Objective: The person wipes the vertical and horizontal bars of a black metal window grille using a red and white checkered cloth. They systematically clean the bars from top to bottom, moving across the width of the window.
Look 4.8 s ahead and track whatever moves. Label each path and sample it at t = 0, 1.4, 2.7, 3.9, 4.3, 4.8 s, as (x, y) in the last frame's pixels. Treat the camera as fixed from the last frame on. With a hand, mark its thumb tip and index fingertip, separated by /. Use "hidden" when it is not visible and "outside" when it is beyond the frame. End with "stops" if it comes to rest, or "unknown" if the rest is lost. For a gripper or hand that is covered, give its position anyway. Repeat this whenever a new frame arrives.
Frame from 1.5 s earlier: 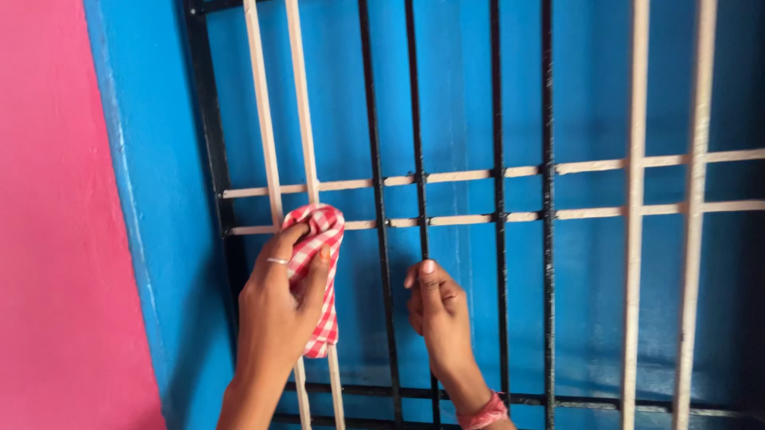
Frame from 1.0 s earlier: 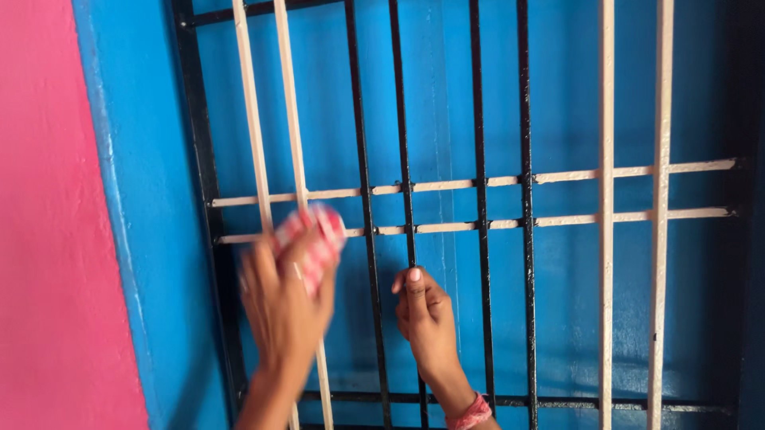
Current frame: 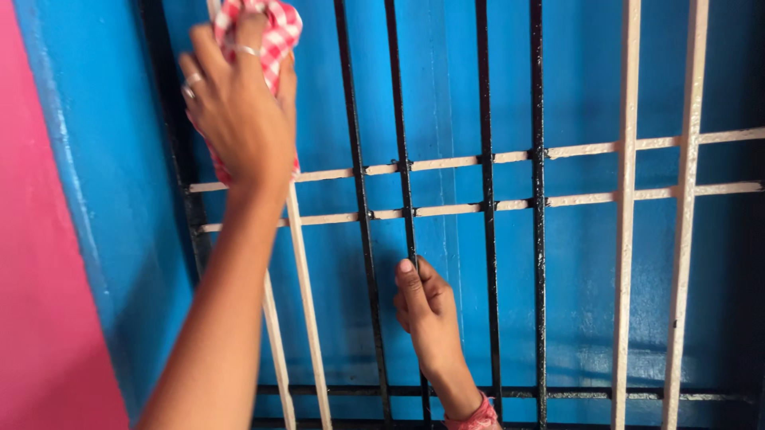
red and white checkered cloth: (257, 66) (272, 159) (159, 235) (115, 130) (146, 166) (155, 276)
left hand: (288, 61)/(251, 19) (291, 192)/(289, 142) (188, 245)/(149, 206) (169, 80)/(112, 42) (184, 110)/(133, 85) (204, 219)/(172, 177)

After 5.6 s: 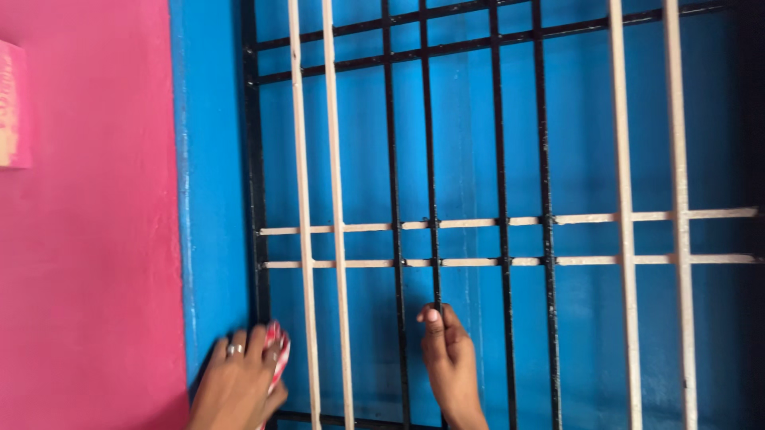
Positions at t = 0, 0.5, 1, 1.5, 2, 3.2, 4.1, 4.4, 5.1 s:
red and white checkered cloth: (274, 356) (262, 218) (299, 203) (312, 242) (313, 264) (316, 319) (316, 375) (312, 292) (317, 344)
left hand: (274, 390)/(270, 347) (283, 189)/(244, 140) (311, 150)/(292, 133) (316, 191)/(284, 170) (324, 221)/(279, 219) (340, 322)/(313, 286) (340, 374)/(311, 334) (331, 288)/(307, 255) (333, 352)/(314, 313)

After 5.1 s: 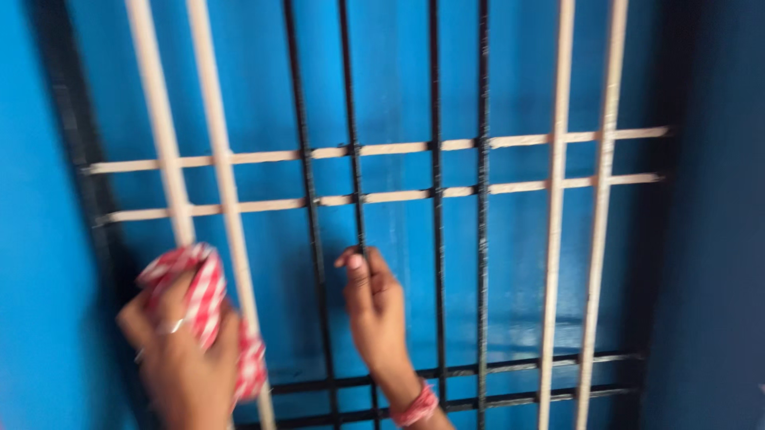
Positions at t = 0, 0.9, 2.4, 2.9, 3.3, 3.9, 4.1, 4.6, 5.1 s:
red and white checkered cloth: (203, 311) (151, 348) (302, 207) (301, 106) (315, 156) (346, 298) (348, 311) (337, 219) (352, 330)
left hand: (230, 315)/(192, 271) (231, 365)/(179, 338) (233, 310)/(263, 311) (221, 324)/(250, 334) (218, 318)/(246, 334) (234, 312)/(250, 327) (234, 315)/(248, 323) (262, 329)/(203, 309) (272, 340)/(241, 305)
right hand: (355, 256)/(337, 267) outside/(157, 395) (263, 224)/(211, 222) (303, 145)/(247, 73) (281, 203)/(246, 159) (334, 344)/(291, 335) (332, 345)/(296, 336) (309, 254)/(273, 218) (336, 365)/(297, 355)

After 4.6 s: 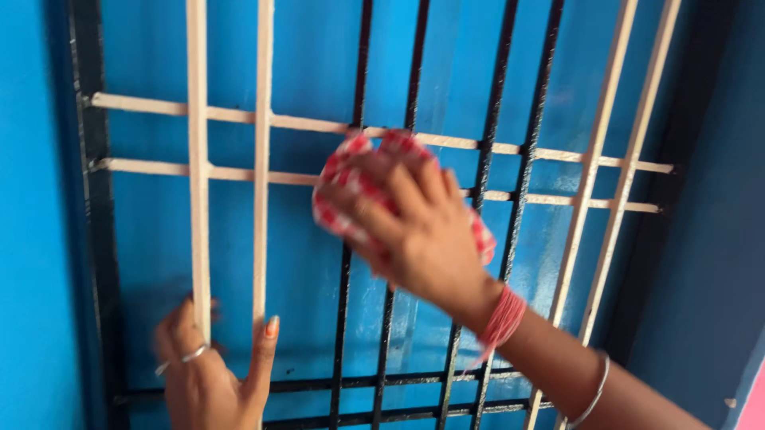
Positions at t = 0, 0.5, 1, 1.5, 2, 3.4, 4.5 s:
red and white checkered cloth: (388, 197) (378, 325) (388, 224) (399, 221) (393, 349) (466, 278) (380, 293)
left hand: (266, 318)/(195, 288) (283, 330)/(257, 285) (273, 337)/(259, 292) (276, 337)/(263, 296) (284, 337)/(278, 296) (340, 365)/(347, 323) (300, 349)/(302, 312)
right hand: (343, 234)/(323, 183) (352, 364)/(319, 348) (356, 263)/(338, 222) (365, 258)/(338, 212) (381, 398)/(348, 366) (427, 301)/(455, 257) (331, 338)/(333, 275)

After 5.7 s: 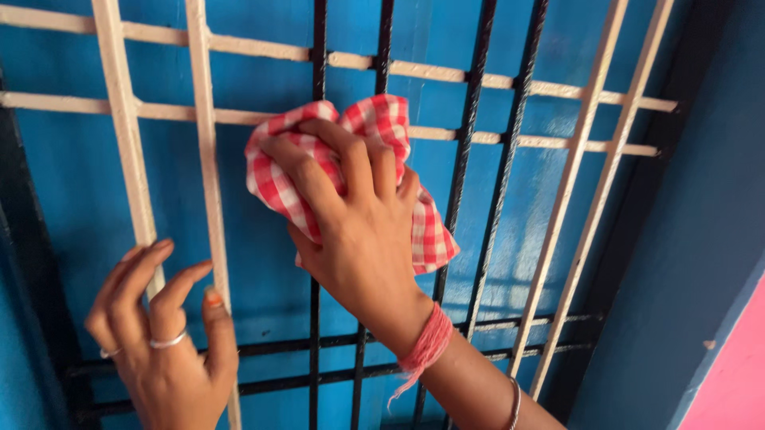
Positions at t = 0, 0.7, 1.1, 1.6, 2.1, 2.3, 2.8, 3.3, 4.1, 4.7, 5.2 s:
red and white checkered cloth: (349, 179) (347, 230) (340, 213) (356, 378) (481, 273) (461, 196) (453, 274) (459, 293) (623, 331) (528, 395) (524, 385)
left hand: (212, 293)/(203, 265) (238, 307)/(195, 255) (247, 309)/(197, 262) (245, 310)/(212, 281) (245, 302)/(223, 285) (248, 299)/(227, 282) (245, 302)/(233, 298) (252, 293)/(238, 288) (338, 325)/(313, 277) (349, 299)/(341, 307) (355, 310)/(338, 294)
right hand: (298, 226)/(267, 142) (315, 279)/(280, 214) (302, 255)/(278, 181) (303, 380)/(293, 346) (467, 283)/(510, 237) (427, 209)/(473, 150) (433, 291)/(472, 235) (441, 310)/(476, 258) (559, 280)/(583, 232) (494, 383)/(489, 314) (490, 362)/(500, 308)

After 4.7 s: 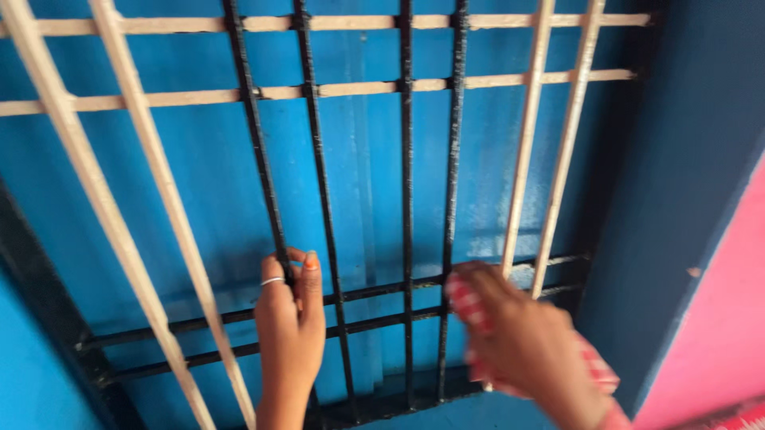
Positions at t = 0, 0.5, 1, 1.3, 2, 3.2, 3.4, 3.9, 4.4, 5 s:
red and white checkered cloth: (502, 332) (499, 323) (491, 326) (492, 324) (559, 322) (593, 315) (582, 321) (581, 323) (569, 349) (567, 349)
left hand: (311, 257)/(309, 266) (323, 267)/(307, 254) (321, 267)/(302, 249) (321, 268)/(300, 249) (324, 270)/(300, 248) stops
right hand: (470, 324)/(463, 259) (464, 305)/(476, 252) (458, 310)/(479, 254) (461, 307)/(477, 251) (533, 312)/(524, 252) (571, 306)/(570, 250) (562, 319)/(562, 249) (562, 316)/(566, 243) (556, 353)/(556, 278) (546, 352)/(556, 287)

